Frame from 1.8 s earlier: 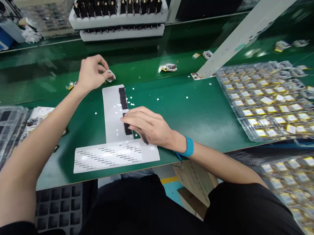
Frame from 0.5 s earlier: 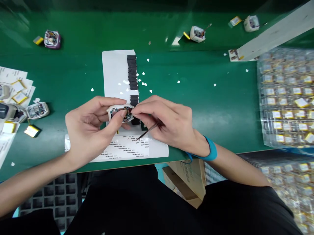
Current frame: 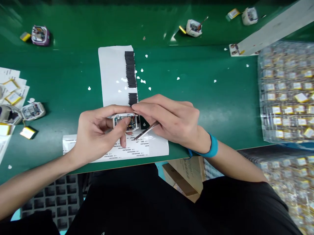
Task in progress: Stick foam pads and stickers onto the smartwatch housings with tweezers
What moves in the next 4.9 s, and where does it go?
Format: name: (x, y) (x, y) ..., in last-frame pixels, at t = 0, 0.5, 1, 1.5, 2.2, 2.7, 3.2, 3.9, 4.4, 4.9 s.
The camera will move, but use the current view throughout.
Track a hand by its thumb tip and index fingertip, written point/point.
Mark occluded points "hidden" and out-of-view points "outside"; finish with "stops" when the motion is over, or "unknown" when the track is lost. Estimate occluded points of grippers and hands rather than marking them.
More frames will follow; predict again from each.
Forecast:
metal tweezers: (148, 129) (145, 129) (138, 139) (137, 142) (156, 108) (169, 103) (154, 112) (193, 79) (171, 88) (169, 88)
white smartwatch housing with battery: (125, 122) (121, 121) (125, 119) (122, 120) (129, 122) hidden hidden (133, 127) (136, 131) (136, 131)
small white sticker: hidden hidden hidden hidden hidden hidden hidden (146, 125) (135, 130) (135, 129)
left hand: (132, 119)/(138, 115) (132, 120)/(126, 115) (131, 117)/(127, 115) (131, 116)/(126, 114) (135, 126)/(135, 119) (137, 146)/(143, 149) (136, 146)/(140, 155) (139, 133)/(151, 125) (142, 143)/(153, 125) (142, 143)/(148, 125)
right hand: (142, 109)/(134, 109) (149, 106)/(138, 109) (140, 115)/(133, 109) (137, 122)/(131, 111) (137, 109)/(142, 121) (147, 110)/(164, 129) (140, 121)/(154, 135) (174, 73)/(173, 93) (145, 98)/(150, 111) (146, 95)/(151, 111)

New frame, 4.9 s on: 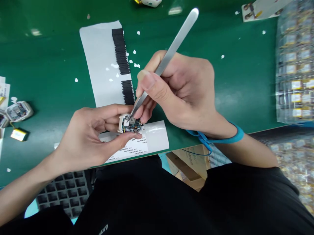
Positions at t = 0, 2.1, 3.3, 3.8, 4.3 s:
metal tweezers: (163, 64) (158, 91) hidden hidden (178, 135)
white smartwatch housing with battery: (130, 124) (124, 119) (126, 121) (62, 56) (92, 79)
left hand: (139, 136)/(144, 115) (121, 117)/(134, 115) (121, 119)/(133, 116) (63, 66)/(69, 65) (97, 86)/(88, 88)
right hand: (136, 78)/(144, 98) (153, 46)/(163, 90) unknown

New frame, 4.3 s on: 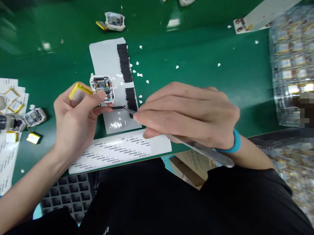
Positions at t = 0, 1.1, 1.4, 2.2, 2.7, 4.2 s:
metal tweezers: (179, 137) (162, 136) (159, 139) (159, 142) (158, 142) (154, 124)
white smartwatch housing with battery: (103, 89) (112, 101) (112, 103) (104, 102) (108, 104) outside
white smartwatch housing with battery: (115, 22) (115, 22) (115, 22) (115, 22) (115, 22) (78, 30)
black foam pad strip: (118, 108) (117, 112) (117, 113) (113, 112) (114, 114) hidden
left hand: (106, 94)/(99, 96) (115, 106)/(104, 109) (118, 106)/(106, 111) (114, 104)/(99, 111) (117, 104)/(101, 114) (69, 21)/(63, 20)
right hand: (139, 130)/(137, 120) (132, 129)/(132, 121) (135, 133)/(128, 125) (131, 132)/(129, 125) (132, 132)/(130, 125) (134, 123)/(133, 114)

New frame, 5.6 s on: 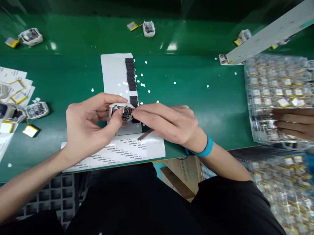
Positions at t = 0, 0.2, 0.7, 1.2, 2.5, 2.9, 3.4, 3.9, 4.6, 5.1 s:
metal tweezers: (147, 134) (155, 117) (156, 129) (149, 129) (158, 109) (186, 87) (156, 116) (171, 95) stops
white smartwatch housing with battery: (122, 112) (129, 120) (126, 125) (127, 122) (132, 123) (141, 136) hidden hidden (142, 128) (142, 128)
small white sticker: hidden hidden hidden hidden hidden hidden hidden (153, 131) (141, 125) (140, 126)
left hand: (127, 110)/(133, 105) (133, 120)/(142, 114) (135, 122)/(141, 121) (134, 119)/(134, 115) (131, 125)/(129, 126) (144, 136)/(147, 133) unknown
right hand: (148, 115)/(134, 115) (144, 109)/(137, 110) (143, 116)/(135, 113) (149, 110)/(137, 109) (129, 118)/(130, 119) (161, 87)/(151, 112) (142, 127)/(154, 138) (155, 108)/(157, 114) (151, 102)/(152, 111) (150, 106)/(153, 113)

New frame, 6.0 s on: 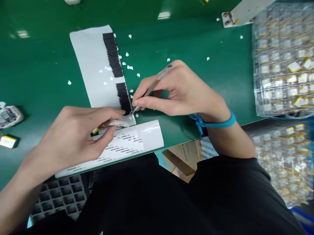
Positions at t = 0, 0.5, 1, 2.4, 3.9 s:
metal tweezers: (150, 89) (151, 90) hidden (153, 132) (159, 126)
white smartwatch housing with battery: (115, 123) (117, 123) (56, 64) (99, 103) hidden
white smartwatch housing with battery: (73, 1) (73, 1) (73, 1) (73, 1) outside
black foam pad strip: hidden hidden (122, 83) (104, 114) hidden
left hand: (115, 123)/(125, 121) (117, 126)/(131, 121) (60, 71)/(67, 70) (109, 105)/(100, 110) (38, 9)/outside
right hand: (134, 102)/(150, 110) (133, 103)/(150, 111) (174, 45)/(155, 68) (128, 129)/(121, 126) (129, 124)/(126, 117)

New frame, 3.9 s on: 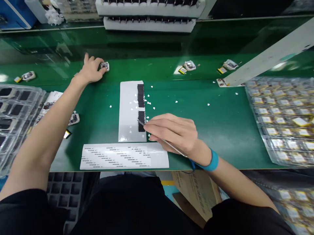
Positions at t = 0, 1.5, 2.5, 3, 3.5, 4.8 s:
metal tweezers: (164, 140) (159, 138) (159, 132) (153, 142) (143, 145) (158, 134)
white smartwatch housing with battery: (104, 66) (133, 125) (135, 130) (135, 130) (136, 129) hidden
left hand: (109, 72)/(101, 65) (141, 126)/(141, 121) (144, 128)/(143, 131) (141, 127)/(139, 127) (141, 129)/(137, 130) (141, 151)/(144, 155)
right hand: (146, 134)/(145, 131) (148, 127)/(141, 128) (155, 120)/(151, 121) (152, 126)/(142, 128) (147, 133)/(141, 125) (147, 138)/(162, 154)

